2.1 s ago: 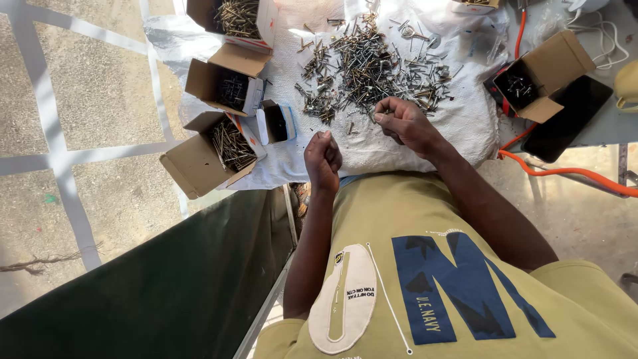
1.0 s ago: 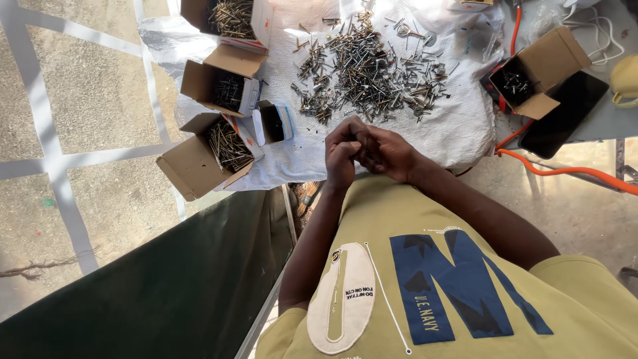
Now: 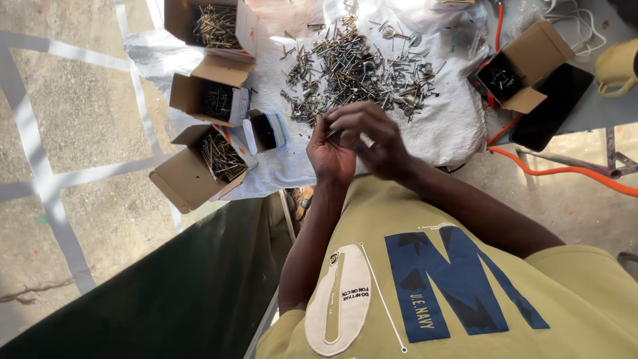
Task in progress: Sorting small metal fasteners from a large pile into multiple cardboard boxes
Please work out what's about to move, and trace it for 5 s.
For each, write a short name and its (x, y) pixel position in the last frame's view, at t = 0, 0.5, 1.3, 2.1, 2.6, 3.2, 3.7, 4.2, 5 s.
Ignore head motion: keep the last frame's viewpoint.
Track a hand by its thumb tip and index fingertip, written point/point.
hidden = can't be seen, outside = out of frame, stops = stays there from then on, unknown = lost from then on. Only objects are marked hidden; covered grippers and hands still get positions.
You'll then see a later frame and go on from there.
handful of small dark screws: (333, 138) (321, 148) (344, 149) (341, 150) (341, 148) (342, 149) (342, 149) (342, 149) (338, 153)
left hand: (318, 117)/(327, 115) (309, 127)/(322, 123) (336, 130)/(352, 134) (332, 128)/(346, 140) (334, 126)/(346, 139) (334, 129)/(345, 141) (335, 128)/(345, 141) (334, 128)/(348, 140) (329, 130)/(343, 149)
right hand: (338, 137)/(331, 130) (374, 131)/(374, 122) (373, 128)/(378, 125) (400, 90)/(402, 80) (357, 94)/(349, 84) (430, 67)/(432, 47) (438, 82)/(440, 73) (440, 85)/(441, 78) (406, 69)/(414, 62)

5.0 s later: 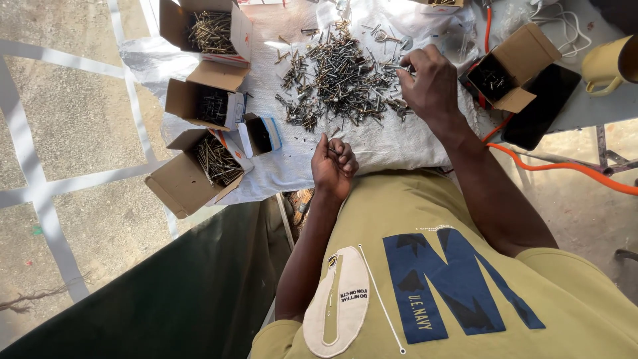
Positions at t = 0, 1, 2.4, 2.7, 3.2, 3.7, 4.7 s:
left hand: (324, 134)/(338, 152) (325, 137)/(336, 148) (324, 137)/(338, 148) (325, 130)/(348, 127) (327, 129)/(339, 141) (329, 127)/(340, 140) (328, 128)/(348, 133)
right hand: (398, 73)/(405, 66) (389, 49)/(386, 50) (371, 49)/(374, 52) (352, 112)/(354, 112) (367, 68)/(377, 68) (378, 66)/(382, 69) (376, 74)/(379, 72)

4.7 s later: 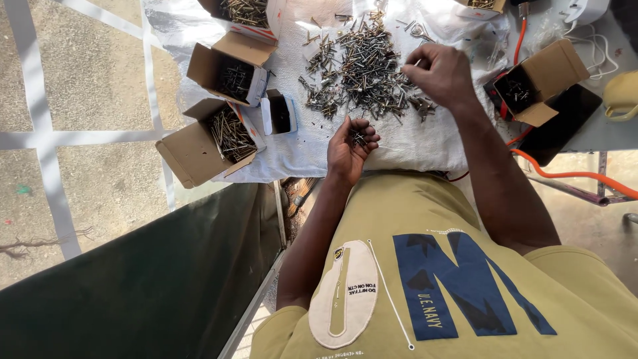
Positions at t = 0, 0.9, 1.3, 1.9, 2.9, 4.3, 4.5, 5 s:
left hand: (346, 117)/(366, 124) (347, 117)/(370, 120) (348, 118)/(370, 120) (347, 118)/(369, 120) (351, 121)/(367, 110) (344, 116)/(352, 134) stops
right hand: (404, 68)/(408, 66) (425, 78)/(426, 80) (443, 76)/(434, 58) (420, 53)/(418, 56) (368, 136)/(369, 128) (413, 93)/(420, 87) (400, 87)/(401, 82) (398, 93)/(396, 87)

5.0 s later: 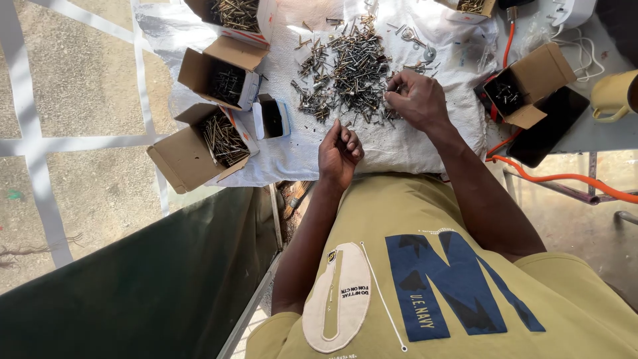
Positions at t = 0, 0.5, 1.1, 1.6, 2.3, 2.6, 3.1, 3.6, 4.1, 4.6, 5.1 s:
right hand: (391, 96)/(389, 90) (395, 92)/(392, 95) (364, 94)/(363, 91) (375, 72)/(382, 80) (373, 81)/(375, 80) (409, 76)/(402, 75) (367, 79)/(369, 76) (385, 58)/(395, 70) (386, 84)/(387, 79) (386, 86)/(390, 86) (393, 88)/(397, 88)

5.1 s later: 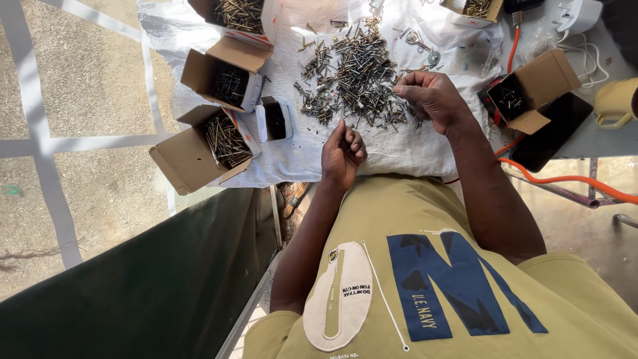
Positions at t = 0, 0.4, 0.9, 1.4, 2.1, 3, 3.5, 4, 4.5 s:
right hand: (396, 90)/(400, 90) (412, 78)/(407, 86) (385, 98)/(385, 95) (406, 81)/(407, 84) (377, 96)/(373, 91) (396, 78)/(403, 84) (394, 74)/(400, 92) (344, 99)/(364, 104) (366, 76)/(379, 76)

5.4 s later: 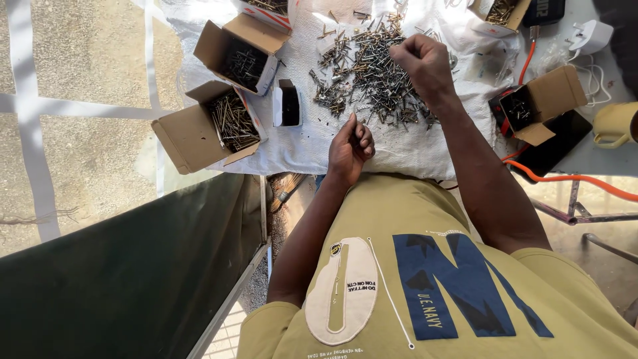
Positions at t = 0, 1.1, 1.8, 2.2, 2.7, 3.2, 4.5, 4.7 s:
right hand: (391, 48)/(402, 60) (422, 55)/(424, 60) (401, 57)/(404, 51) (410, 47)/(417, 56) (389, 61)/(394, 63) (390, 66)/(394, 65) (392, 82)/(391, 80) (388, 77)/(391, 77)

